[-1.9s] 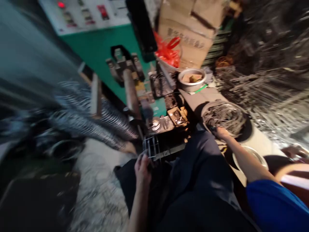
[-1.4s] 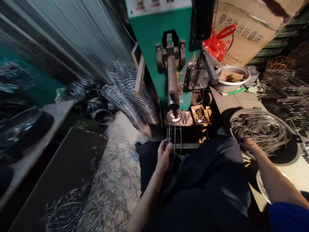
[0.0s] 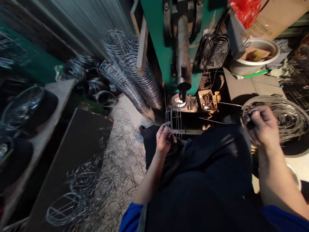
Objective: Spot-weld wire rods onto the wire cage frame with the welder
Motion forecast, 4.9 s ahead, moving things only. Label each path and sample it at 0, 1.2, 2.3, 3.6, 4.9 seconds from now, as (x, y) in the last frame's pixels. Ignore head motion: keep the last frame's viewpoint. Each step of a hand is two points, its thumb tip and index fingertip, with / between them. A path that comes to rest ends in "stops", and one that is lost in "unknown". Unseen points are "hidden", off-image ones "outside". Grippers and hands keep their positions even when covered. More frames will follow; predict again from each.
wire cage frame: (174, 123) (175, 118) (176, 111) (177, 107) (177, 111)
curved wire rod: hidden (193, 116) (193, 107) (193, 104) (199, 106)
left hand: (168, 127)/(170, 123) (170, 119)/(171, 116) (171, 108)/(171, 107) (172, 103)/(172, 103) (188, 119)/(174, 109)

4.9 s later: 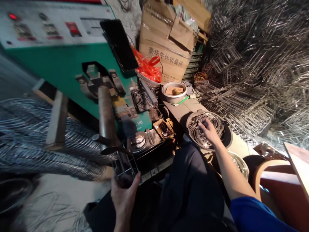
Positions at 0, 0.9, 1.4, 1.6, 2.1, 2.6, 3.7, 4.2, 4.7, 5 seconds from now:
wire cage frame: (125, 168) (128, 178) (128, 174) (128, 172) (127, 172) (127, 168) (131, 166) (129, 209) (147, 207) (126, 184)
curved wire rod: (147, 149) (146, 154) (145, 153) (144, 152) (142, 150) (140, 149) (142, 147) hidden hidden hidden
curved wire rod: hidden (151, 163) (153, 159) (152, 156) (150, 155) (150, 152) (150, 151) hidden hidden hidden
left hand: (139, 171)/(122, 166) (142, 188)/(121, 180) (142, 185)/(121, 178) (141, 183)/(122, 176) (140, 180)/(119, 175) (141, 174)/(120, 171) (142, 173)/(122, 169) outside/(98, 197) (142, 216)/(140, 204) (120, 190)/(119, 180)
right hand: (198, 123)/(198, 123) (160, 142)/(167, 146) (160, 142)/(166, 145) (159, 140)/(164, 143) (156, 138)/(162, 141) (155, 134)/(159, 137) (155, 133)/(162, 136) (165, 163)/(162, 158) unknown

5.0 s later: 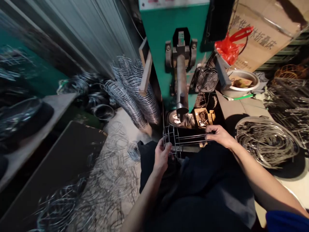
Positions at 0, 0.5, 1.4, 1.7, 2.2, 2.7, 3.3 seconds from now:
wire cage frame: (174, 141) (175, 132) (178, 129) (179, 127) (180, 128) (177, 124) (177, 123)
left hand: (171, 142)/(168, 136) (174, 133)/(167, 127) (177, 126)/(171, 122) (177, 126)/(172, 122) (179, 134)/(171, 127) (177, 130)/(169, 124) (177, 127)/(170, 121)
right hand: (203, 137)/(210, 136) (198, 123)/(208, 126) (198, 117)/(208, 120) (199, 116)/(208, 119) (200, 122)/(204, 126) (194, 118)/(199, 122) (194, 116)/(198, 120)

